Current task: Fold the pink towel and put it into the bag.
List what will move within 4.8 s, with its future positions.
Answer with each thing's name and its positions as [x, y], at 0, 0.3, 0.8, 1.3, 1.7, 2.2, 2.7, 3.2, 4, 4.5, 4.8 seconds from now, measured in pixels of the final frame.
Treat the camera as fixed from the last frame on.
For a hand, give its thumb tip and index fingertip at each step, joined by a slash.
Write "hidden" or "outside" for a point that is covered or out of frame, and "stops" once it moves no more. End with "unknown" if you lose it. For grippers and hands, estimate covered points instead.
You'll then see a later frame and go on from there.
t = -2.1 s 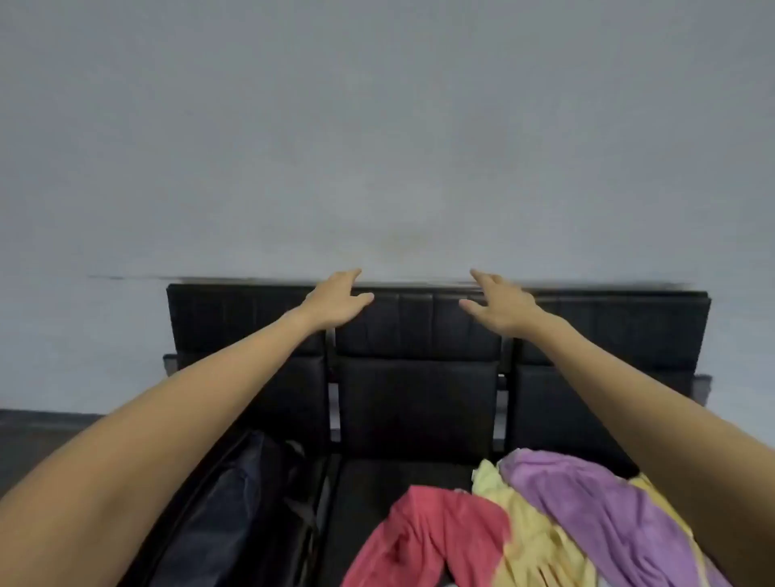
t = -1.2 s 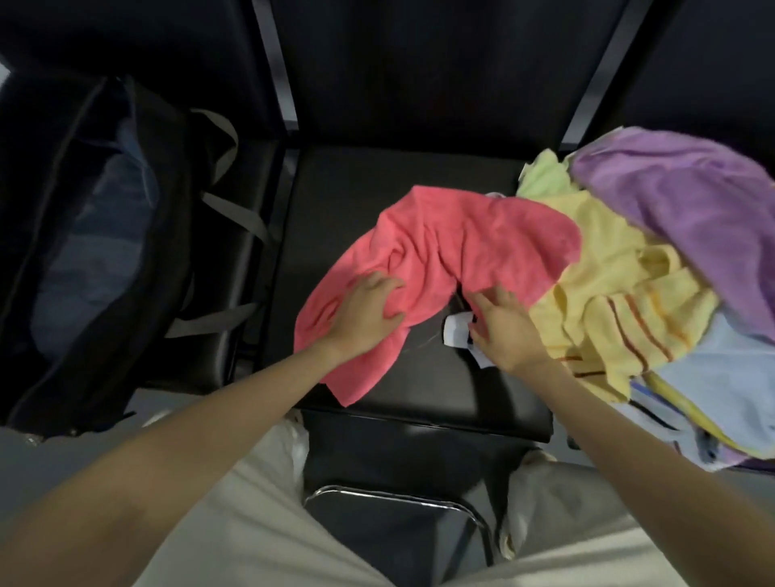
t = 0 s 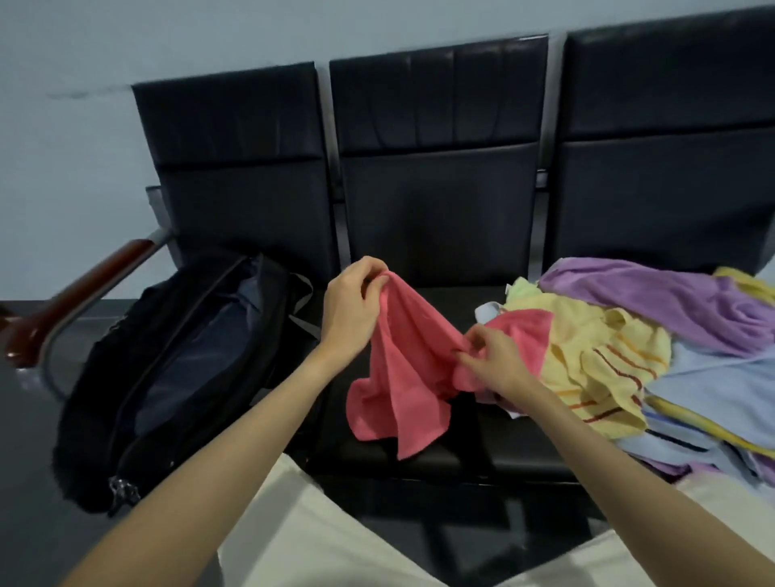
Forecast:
pink towel: [421, 357] [441, 379] [469, 329] [464, 378] [450, 382] [448, 384] [450, 386] [456, 382] [451, 304] [422, 240] [417, 281]
left hand: [382, 276]/[391, 277] [365, 271]/[370, 273] [414, 256]/[431, 256] [377, 367]/[384, 369] [370, 369]/[370, 372] [384, 379]/[382, 383] [385, 390]/[383, 390] [396, 377]/[393, 378] [321, 265]/[321, 260] [270, 180]/[275, 172] [294, 207]/[311, 202]
right hand: [457, 355]/[465, 353] [487, 413]/[498, 412] [562, 311]/[550, 322] [502, 356]/[508, 379] [444, 403]/[455, 389] [462, 424]/[460, 414] [426, 428]/[449, 422] [464, 415]/[467, 422] [540, 283]/[534, 267] [542, 244]/[536, 223] [533, 235]/[517, 231]

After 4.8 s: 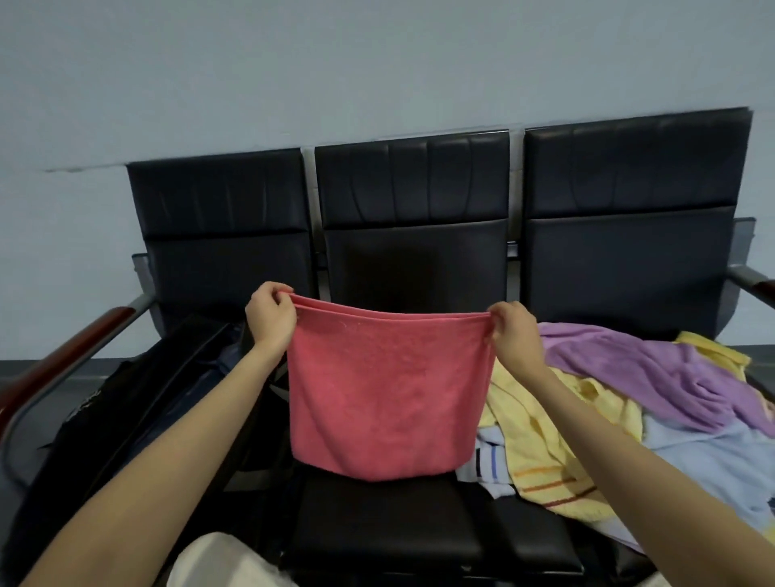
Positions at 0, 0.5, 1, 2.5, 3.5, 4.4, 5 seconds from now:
pink towel: [387, 390] [396, 349] [400, 449] [390, 450] [370, 467] [378, 466] [388, 476]
left hand: [275, 295]/[292, 290] [282, 324]/[296, 320] [293, 516]/[297, 526] [447, 475]/[440, 482] [340, 515]/[331, 515] [352, 522]/[332, 540] [347, 506]/[346, 507]
right hand: [501, 320]/[486, 315] [513, 336]/[501, 325] [494, 483]/[486, 469] [467, 390]/[473, 400] [358, 395]/[360, 394] [417, 515]/[429, 519] [436, 492]/[440, 494]

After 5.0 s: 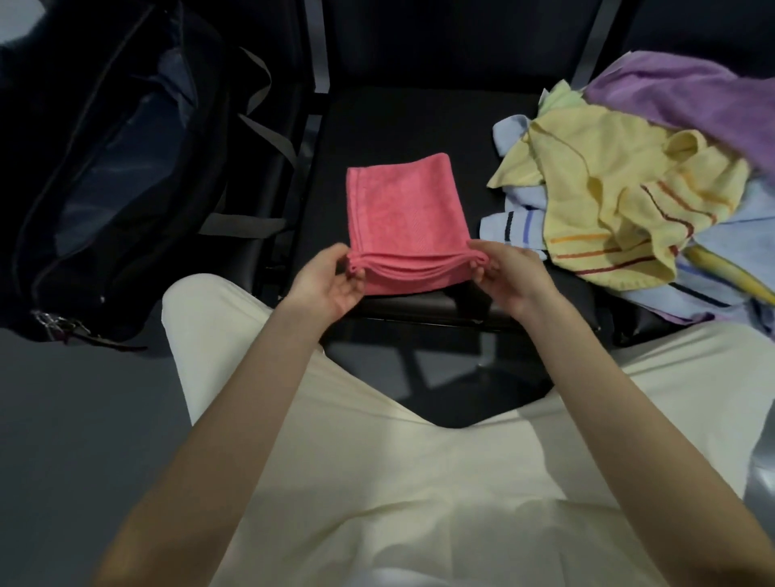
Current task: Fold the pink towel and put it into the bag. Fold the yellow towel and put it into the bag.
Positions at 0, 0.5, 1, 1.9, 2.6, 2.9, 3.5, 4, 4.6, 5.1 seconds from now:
pink towel: [408, 228] [408, 223] [407, 220] [419, 257] [310, 202] [156, 168] [111, 222] [123, 230] [79, 223] [79, 223]
left hand: [355, 256]/[354, 257] [380, 238]/[376, 221] [368, 273]/[372, 265] [389, 243]/[344, 217] [240, 182]/[220, 170] [53, 142]/[36, 137] [16, 191]/outside [41, 205]/[15, 179] [312, 159]/[297, 120] [540, 203]/[558, 177]
right hand: [466, 250]/[471, 251] [459, 226]/[464, 215] [460, 275]/[452, 253] [456, 242]/[480, 240] [326, 188]/[338, 187] [141, 138]/[167, 116] [93, 199]/[114, 173] [124, 197]/[118, 161] [428, 187]/[445, 145] [615, 240]/[621, 213]

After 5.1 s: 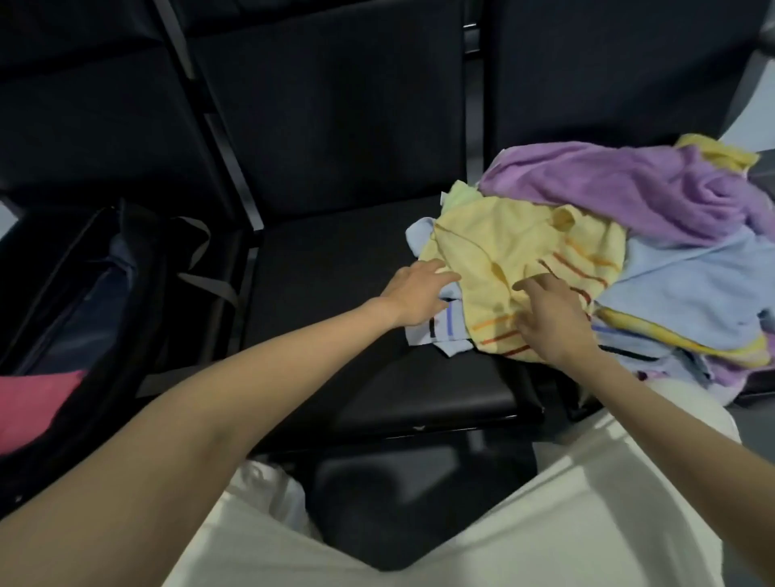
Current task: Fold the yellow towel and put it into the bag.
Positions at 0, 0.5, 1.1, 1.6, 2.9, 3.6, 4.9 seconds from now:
yellow towel with red and orange stripes: [527, 260] [523, 267] [482, 296] [466, 302] [468, 298] [475, 297] [446, 292]
left hand: [446, 298]/[458, 271] [466, 292]/[463, 289] [380, 306]/[390, 314] [362, 321]/[350, 308] [351, 359]/[354, 359] [401, 339]/[400, 339] [317, 221]/[329, 215]
right hand: [524, 318]/[522, 291] [555, 302]/[549, 296] [538, 295]/[540, 274] [486, 379]/[492, 369] [395, 343]/[393, 337] [419, 359]/[423, 361] [505, 297]/[521, 305]

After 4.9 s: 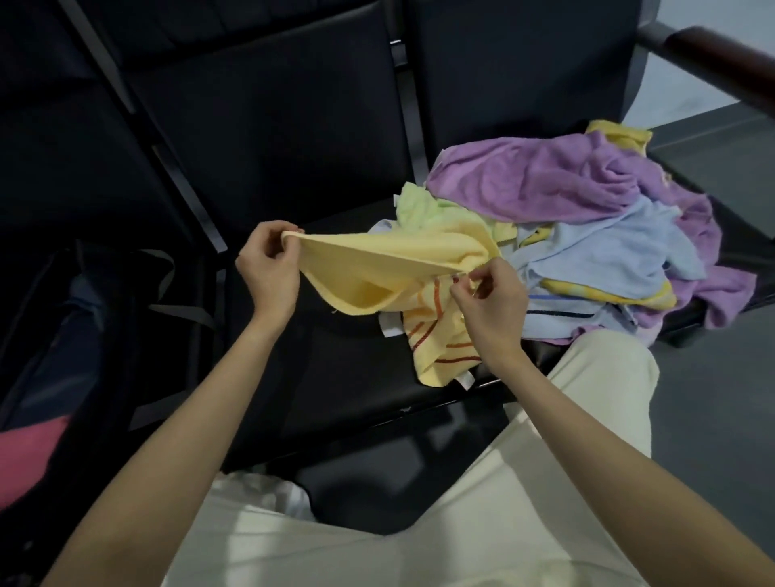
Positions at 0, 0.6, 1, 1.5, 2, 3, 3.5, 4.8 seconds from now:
yellow towel with red and orange stripes: [412, 284] [384, 332] [394, 325] [403, 324] [390, 302] [260, 253] [251, 228] [290, 333]
left hand: [288, 237]/[298, 230] [280, 347]/[281, 343] [318, 350]/[311, 365] [329, 355]/[329, 350] [250, 304]/[251, 303] [55, 157]/[83, 162] [90, 245]/[120, 240] [367, 353]/[366, 350]
right hand: [461, 281]/[475, 285] [408, 300]/[420, 302] [435, 293]/[448, 296] [453, 292]/[462, 294] [445, 237]/[446, 223] [363, 148]/[356, 131] [376, 193]/[361, 174] [375, 338]/[375, 339]

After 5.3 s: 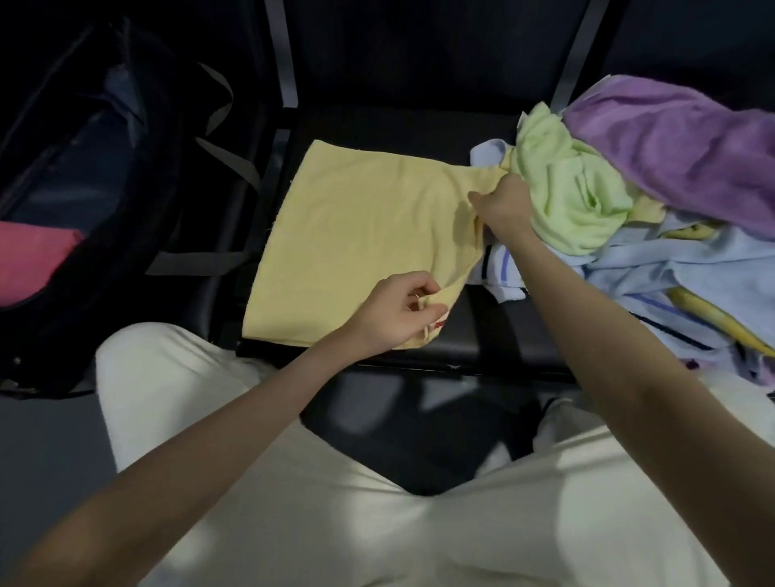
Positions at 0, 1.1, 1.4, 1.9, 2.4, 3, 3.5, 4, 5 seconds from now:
yellow towel with red and orange stripes: [369, 242] [340, 259] [336, 253] [349, 265] [361, 279] [362, 268] [365, 271] [375, 297] [276, 245]
left hand: [441, 310]/[435, 308] [290, 318]/[280, 322] [285, 310]/[264, 306] [306, 327]/[293, 328] [307, 312]/[315, 310] [332, 312]/[333, 289] [323, 327]/[328, 314] [324, 280]/[324, 261] [231, 235]/[218, 234]
right hand: [475, 195]/[488, 203] [323, 166]/[326, 181] [349, 222]/[353, 213] [385, 321]/[402, 338] [426, 308]/[427, 308] [403, 298]/[402, 269] [417, 327]/[416, 313] [421, 271]/[426, 261] [313, 227]/[332, 223]

